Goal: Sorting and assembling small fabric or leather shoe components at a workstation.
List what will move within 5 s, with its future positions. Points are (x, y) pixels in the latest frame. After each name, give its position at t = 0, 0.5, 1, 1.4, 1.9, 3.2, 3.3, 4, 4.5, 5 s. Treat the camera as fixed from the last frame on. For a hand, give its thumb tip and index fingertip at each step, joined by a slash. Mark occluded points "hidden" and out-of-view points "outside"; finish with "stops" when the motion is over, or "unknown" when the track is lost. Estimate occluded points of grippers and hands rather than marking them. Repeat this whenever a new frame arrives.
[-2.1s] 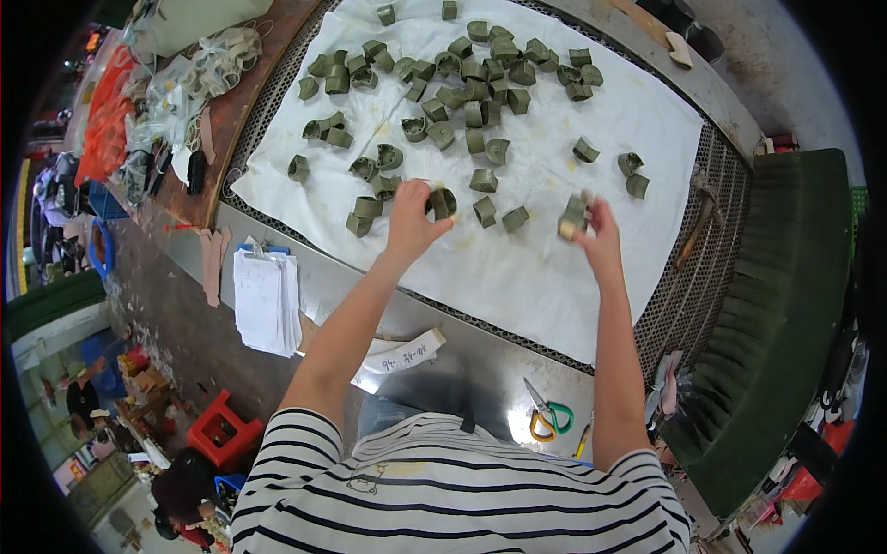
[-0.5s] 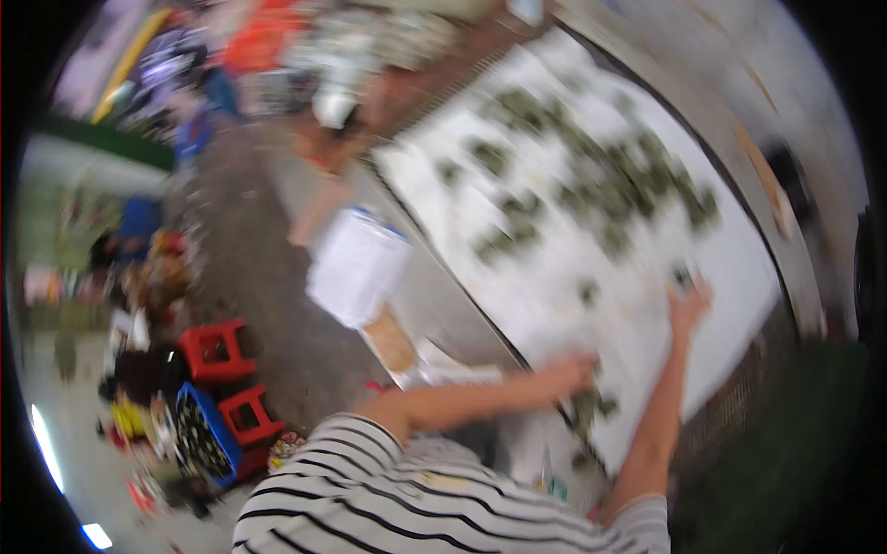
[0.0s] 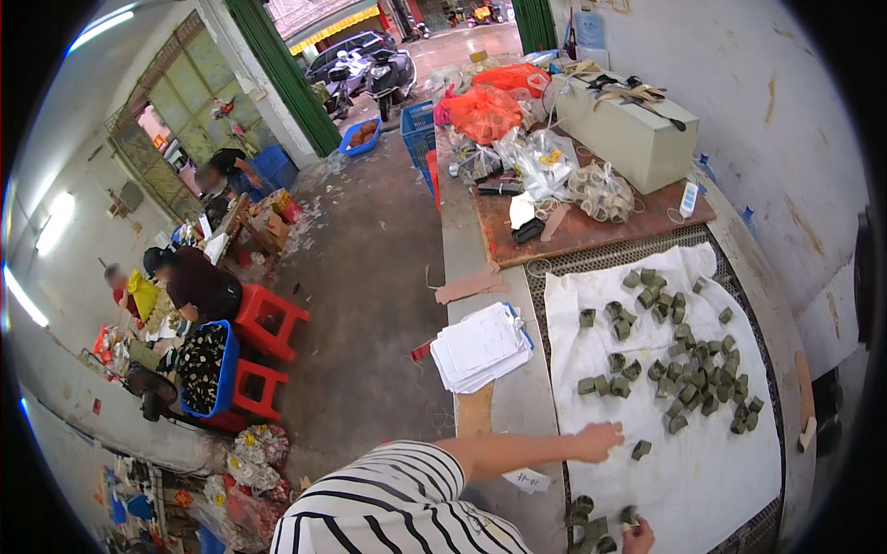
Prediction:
olive green heel block: (642, 450) (650, 448) (613, 516) (623, 495) hidden hidden hidden hidden hidden hidden
olive green heel block: (619, 386) (619, 386) (619, 386) (619, 386) (636, 419) hidden hidden hidden hidden hidden
olive green heel block: (632, 370) (632, 370) (632, 370) (632, 370) (632, 370) (632, 370) (632, 370) (629, 393) (576, 486) (576, 486)
olive green heel blocks: (675, 420) (675, 420) (675, 420) (675, 420) (675, 420) (676, 416) (676, 410) (614, 533) hidden hidden
left hand: (599, 456)/(615, 443) (555, 400)/(567, 387) (572, 382)/(581, 353) (573, 386)/(582, 362) (586, 391)/(601, 379) (612, 406)/(622, 384) (619, 410)/(630, 387) (614, 397)/(626, 385) (613, 435)/(628, 416) (652, 395)/(668, 364)
right hand: (637, 528)/(650, 518) (646, 455)/(661, 446) (590, 534)/(603, 527) (609, 413)/(635, 389) (623, 422)/(635, 417) (662, 421)/(689, 423) (664, 416)/(686, 420) (596, 537)/(626, 534) (703, 450)/(735, 442) (736, 423)/(752, 416)

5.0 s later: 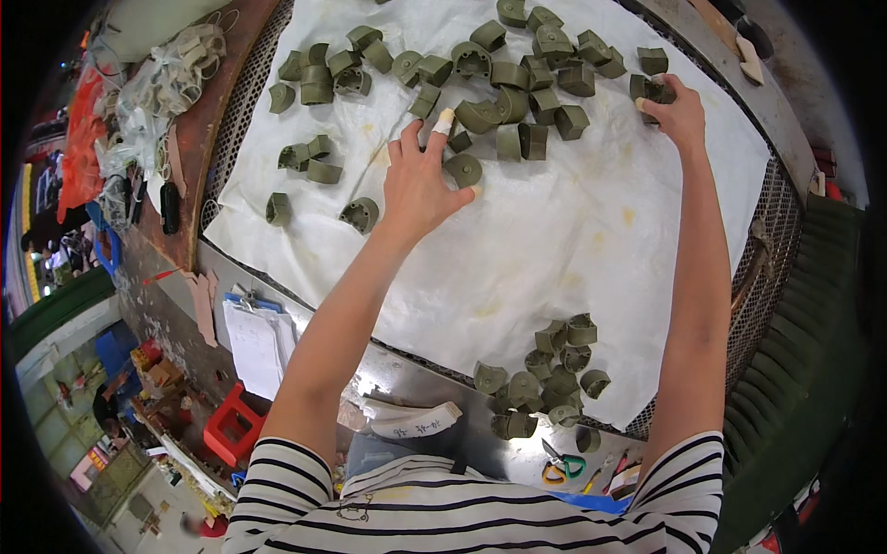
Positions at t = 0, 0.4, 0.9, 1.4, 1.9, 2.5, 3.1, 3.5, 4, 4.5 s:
olive green heel block: (360, 215) (360, 215) (360, 215) (348, 208) (370, 180) (495, 379) hidden hidden hidden hidden
olive green heel blocks: (651, 94) (705, 221) (584, 417) hidden hidden hidden hidden hidden hidden hidden
olive green heel blocks: (460, 169) (463, 168) (503, 374) (483, 351) stops
olive green heel blocks: (521, 143) (521, 143) (521, 143) (521, 143) (560, 105) (576, 401) hidden hidden hidden hidden
olive green heel blocks: hidden hidden hidden hidden hidden hidden (544, 122) (642, 185) (603, 386) hidden
olive green heel blocks: hidden hidden hidden hidden hidden hidden hidden hidden (510, 125) (582, 132)
olive green heel block: hidden hidden hidden hidden hidden hidden hidden hidden (458, 133) (435, 139)
left hand: (464, 192)/(442, 132) (462, 190)/(440, 145) (510, 396)/(501, 351) (377, 239)/(359, 205) (381, 199)/(365, 172) (506, 395)/(496, 357) (475, 172)/(443, 128) (499, 143)/(484, 118) (473, 162)/(470, 129) (447, 153)/(430, 122)
right hand: (642, 105)/(657, 80) (704, 227)/(712, 204) (569, 437)/(599, 408) (502, 194)/(552, 126) (558, 114)/(565, 85) (566, 404)/(576, 386) (527, 128)/(573, 97) (639, 176)/(644, 166) (615, 363)/(642, 332) (559, 133)/(590, 119)

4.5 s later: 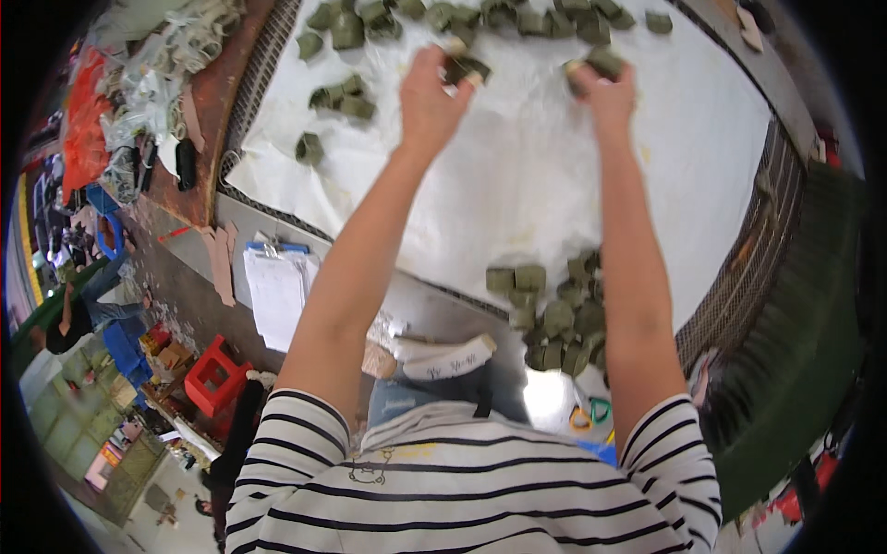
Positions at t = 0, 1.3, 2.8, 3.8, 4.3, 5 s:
olive green heel block: (358, 107) (358, 107) (287, 93) hidden hidden hidden
olive green heel blocks: (335, 93) (394, 54) hidden hidden hidden hidden
olive green heel blocks: hidden hidden (571, 10) (568, 6) (585, 21) (588, 265)
olive green heel blocks: hidden hidden (492, 12) outside outside (515, 279)
left hand: (476, 82)/(459, 54) (323, 147)/(299, 138) (300, 85)/(299, 76) (518, 42)/(510, 7) (546, 17)/outside (519, 319)/(503, 275)
right hand: (573, 70)/(599, 60) (398, 77)/(402, 40) (577, 28)/outside (572, 31)/outside (603, 24)/outside (594, 278)/(593, 235)

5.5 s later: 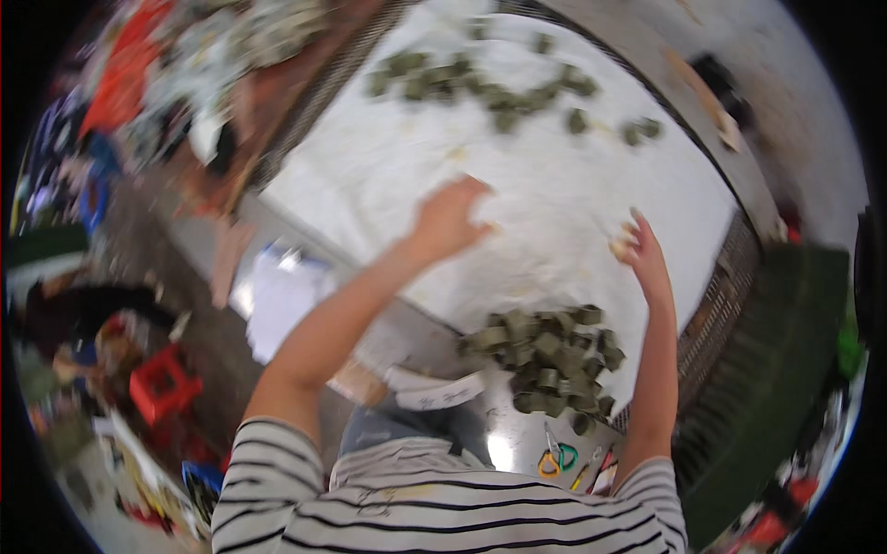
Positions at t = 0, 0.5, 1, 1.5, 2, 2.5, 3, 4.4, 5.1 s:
olive green heel blocks: (639, 132) (669, 143) (676, 147) (687, 182) (619, 369) hidden hidden hidden hidden
olive green heel block: hidden (587, 127) (583, 116) (568, 167) (510, 342) hidden hidden hidden hidden
olive green heel blocks: (577, 80) (577, 80) (577, 80) (577, 80) (577, 80) (577, 80) (639, 99) hidden hidden
olive green heel blocks: hidden hidden hidden hidden hidden (508, 102) (508, 102) (508, 102) (586, 341)
left hand: (485, 229)/(483, 198) (575, 143)/(574, 114) (584, 129)/(570, 105) (568, 182)/(557, 155) (507, 361)/(506, 326) (480, 169)/(477, 136) (540, 120)/(532, 92) (428, 127)/(415, 93) (419, 110)/(401, 79)
right hand: (616, 246)/(631, 216) (673, 137)/(676, 134) (677, 137)/(679, 136) (692, 177)/(690, 175) (610, 386)/(636, 365) (601, 156)/(619, 120) (623, 88)/(636, 85) (501, 136)/(533, 104) (581, 377)/(596, 329)

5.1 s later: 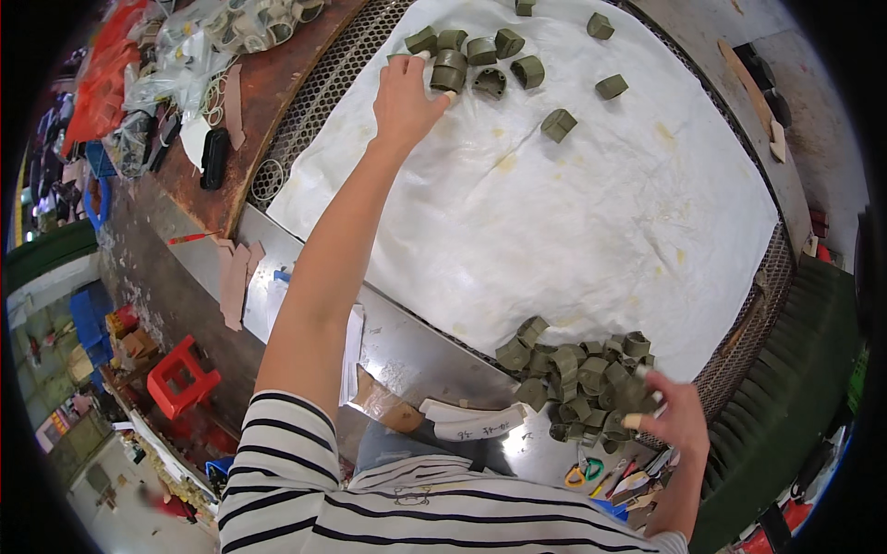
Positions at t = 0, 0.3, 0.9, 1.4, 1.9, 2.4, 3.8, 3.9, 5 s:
olive green heel block: (611, 86) (611, 86) (663, 99) (623, 128) hidden hidden hidden hidden hidden
olive green heel block: (559, 125) (559, 125) (559, 125) (617, 158) hidden hidden hidden hidden hidden
olive green heel blocks: (448, 72) (445, 68) (447, 91) (479, 328) (602, 401) hidden hidden hidden hidden
olive green heel blocks: hidden hidden hidden hidden hidden hidden (711, 387) (707, 410) hidden
left hand: (449, 101)/(423, 61) (455, 89)/(436, 54) (443, 111)/(427, 79) (483, 351)/(468, 312) (587, 427)/(599, 409) (509, 306)/(513, 277) (351, 0)/outside (359, 5)/(373, 5) (418, 79)/(403, 55)
right hand: (625, 424)/(645, 373) (645, 332)/(663, 283) (660, 91)/(672, 81) (626, 148)/(636, 129) (615, 449)/(643, 426) (649, 364)/(662, 330) (708, 379)/(719, 357) (699, 407)/(712, 388) (606, 37)/(614, 21)

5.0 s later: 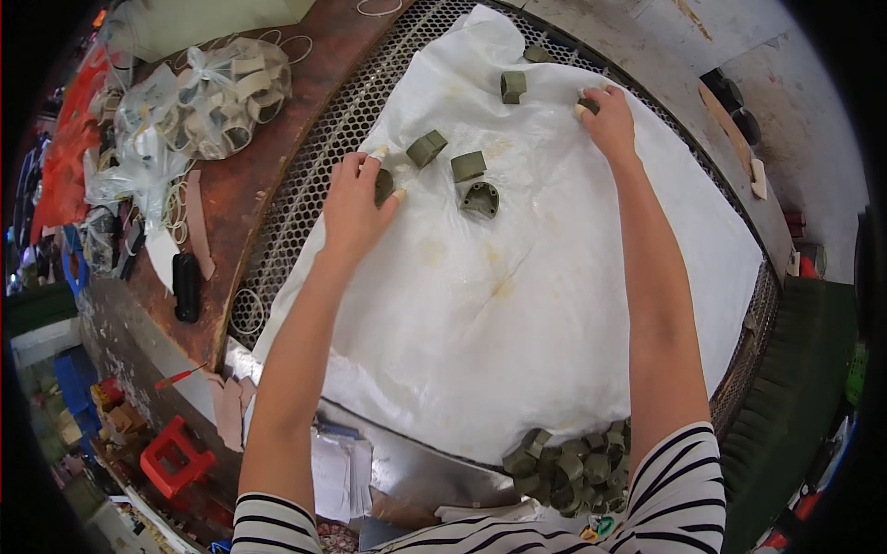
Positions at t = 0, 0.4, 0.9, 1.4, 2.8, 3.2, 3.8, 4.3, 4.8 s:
olive green heel block: (381, 187) (341, 174) (348, 154) (548, 417) hidden hidden hidden hidden hidden
olive green heel block: (425, 148) (425, 148) (376, 120) (568, 424) hidden hidden hidden hidden hidden
olive green heel block: (589, 104) (669, 108) (634, 100) (685, 401) hidden hidden hidden hidden hidden
olive green heel blocks: (475, 186) (475, 186) (475, 186) (475, 186) (491, 195) (418, 76) (448, 356) (606, 530) hidden
olive green heel block: (513, 87) (513, 87) (513, 87) (513, 87) (513, 87) (501, 45) (678, 275) (651, 506) hidden
left hand: (391, 193)/(371, 164) (348, 130)/(356, 132) (368, 102)/(369, 113) (549, 428)/(555, 409) (477, 218)/(492, 188) (434, 77)/(431, 76) (455, 367)/(462, 329) (603, 544)/(625, 526) outside
right hand: (586, 109)/(593, 89) (677, 99)/(675, 96) (644, 79)/(646, 90) (677, 398)/(682, 381) (597, 48)/(600, 44) (499, 59)/(523, 42) (688, 277)/(688, 274) (644, 516)/(661, 509) (629, 539)/(638, 530)

